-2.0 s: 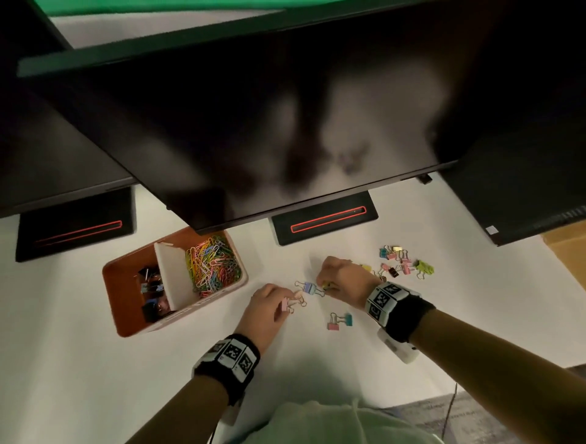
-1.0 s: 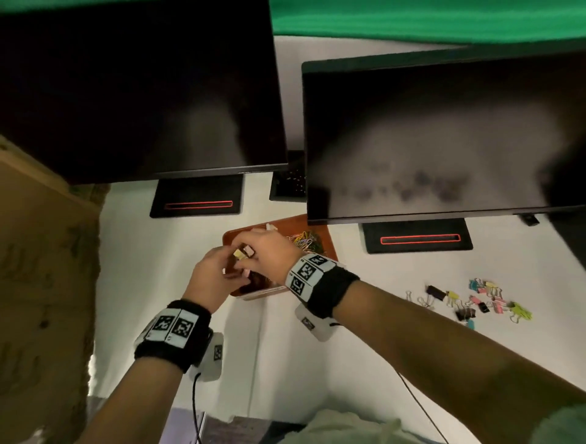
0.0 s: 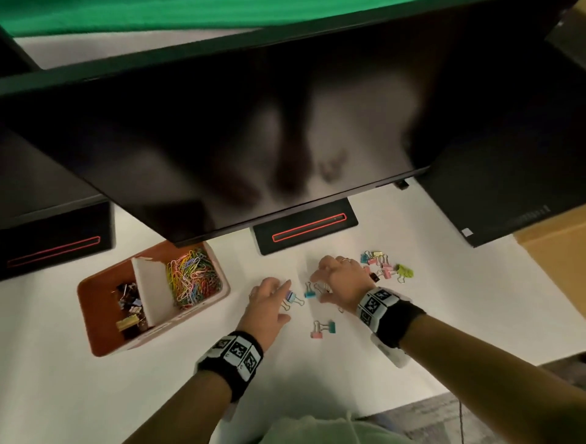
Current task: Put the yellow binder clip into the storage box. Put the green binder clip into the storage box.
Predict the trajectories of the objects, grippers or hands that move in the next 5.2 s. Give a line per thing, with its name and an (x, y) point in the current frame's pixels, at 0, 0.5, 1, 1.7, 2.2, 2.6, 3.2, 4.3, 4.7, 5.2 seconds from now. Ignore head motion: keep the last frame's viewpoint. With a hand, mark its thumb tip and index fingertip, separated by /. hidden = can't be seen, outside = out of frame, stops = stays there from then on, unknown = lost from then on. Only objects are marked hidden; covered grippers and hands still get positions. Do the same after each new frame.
small dark binder clips: hidden (283, 302) (277, 312) (266, 322) (262, 328) (254, 337) (239, 346) (234, 345) (204, 344) (97, 320)
left hand: (286, 313)/(290, 279) (285, 305)/(286, 297) (276, 312)/(275, 310) (260, 324)/(259, 322) (256, 333)/(256, 331) (248, 343)/(248, 340) (235, 353)/(233, 349) (229, 353)/(225, 352) (203, 352)/(197, 355) (101, 330)/(102, 310)
right hand: (319, 297)/(311, 275) (315, 292)/(308, 279) (319, 283)/(310, 282) (317, 299)/(313, 297) (310, 299)/(303, 301) (304, 301)/(298, 302) (287, 289)/(285, 289) (295, 315)/(286, 322) (267, 324)/(260, 329) (104, 324)/(98, 306)

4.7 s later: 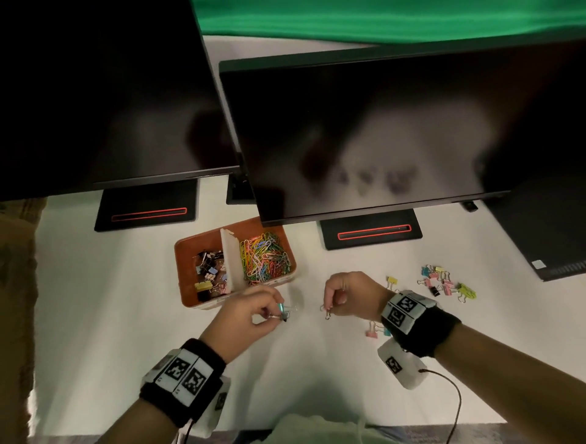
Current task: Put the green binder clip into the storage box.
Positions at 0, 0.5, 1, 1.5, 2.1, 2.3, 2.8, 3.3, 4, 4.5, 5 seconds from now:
small dark binder clips: (283, 313) (192, 274) hidden hidden hidden hidden hidden hidden hidden hidden hidden
teal binder clip: (386, 331) (386, 331) (386, 331) (386, 331) (386, 331) (386, 331) (386, 331) (386, 331) (386, 331) (384, 326) (396, 319)
black binder clip: hidden (381, 305) (381, 305) (376, 303) (357, 303) (354, 299) (340, 293) (198, 257) hidden hidden hidden
black binder clip: (409, 296) (409, 296) (410, 299) (411, 302) (409, 298) (405, 287) (330, 276) (234, 261) hidden hidden hidden
small blue binder clip: hidden (423, 310) (423, 310) (423, 310) (423, 310) (423, 310) hidden hidden hidden (427, 319) (444, 292)
left hand: (279, 321)/(278, 321) (194, 283)/(198, 266) (324, 301)/(331, 275) (385, 339)/(393, 302) (359, 311)/(373, 303) (354, 307)/(370, 298) (344, 300)/(359, 293) (202, 266)/(204, 251) (340, 284)/(349, 272) (389, 336)/(390, 325) (407, 325)/(410, 306)
right hand: (333, 311)/(329, 312) (200, 278)/(195, 262) (371, 292)/(365, 269) (417, 317)/(398, 290) (408, 304)/(402, 296) (402, 294)/(397, 291) (386, 293)/(382, 295) (229, 273)/(227, 264) (386, 299)/(378, 277) (431, 317)/(423, 313) (447, 294)/(436, 286)

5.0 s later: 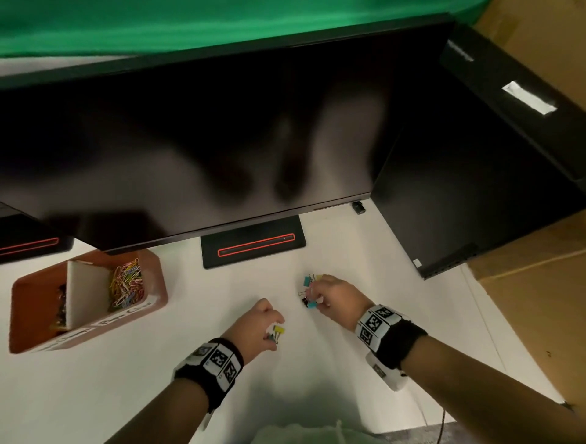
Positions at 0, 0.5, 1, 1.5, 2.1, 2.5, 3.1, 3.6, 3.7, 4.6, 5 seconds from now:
green binder clip: (345, 298) (345, 298) (345, 298) (345, 298) (345, 298) (345, 298) (345, 299) (326, 285) (328, 286) (338, 285) (325, 290)
teal binder clip: (269, 336) (266, 335) (224, 332) (173, 329) hidden hidden hidden hidden hidden hidden hidden
small yellow binder clip: (278, 330) (271, 331) (246, 331) (173, 325) hidden hidden hidden hidden hidden hidden hidden
small yellow binder clip: hidden hidden (320, 280) (320, 280) (320, 280) (320, 280) (320, 280) (320, 280) (320, 280) (320, 280) (291, 281)
left hand: (277, 342)/(284, 321) (275, 340)/(270, 331) (252, 342)/(246, 333) (183, 337)/(171, 328) outside/(23, 288) (224, 301)/(231, 283) (264, 306)/(267, 305) (300, 304)/(309, 297) (301, 305)/(305, 300) (292, 285)/(295, 283) (292, 283)/(302, 269)
right hand: (319, 305)/(311, 297) (306, 301)/(298, 292) (293, 307)/(284, 307) (232, 309)/(223, 304) (37, 312)/(33, 291) (278, 290)/(287, 263) (344, 309)/(339, 292) (322, 293)/(318, 273) (323, 292)/(321, 278) (341, 286)/(328, 279) (321, 294)/(307, 282)

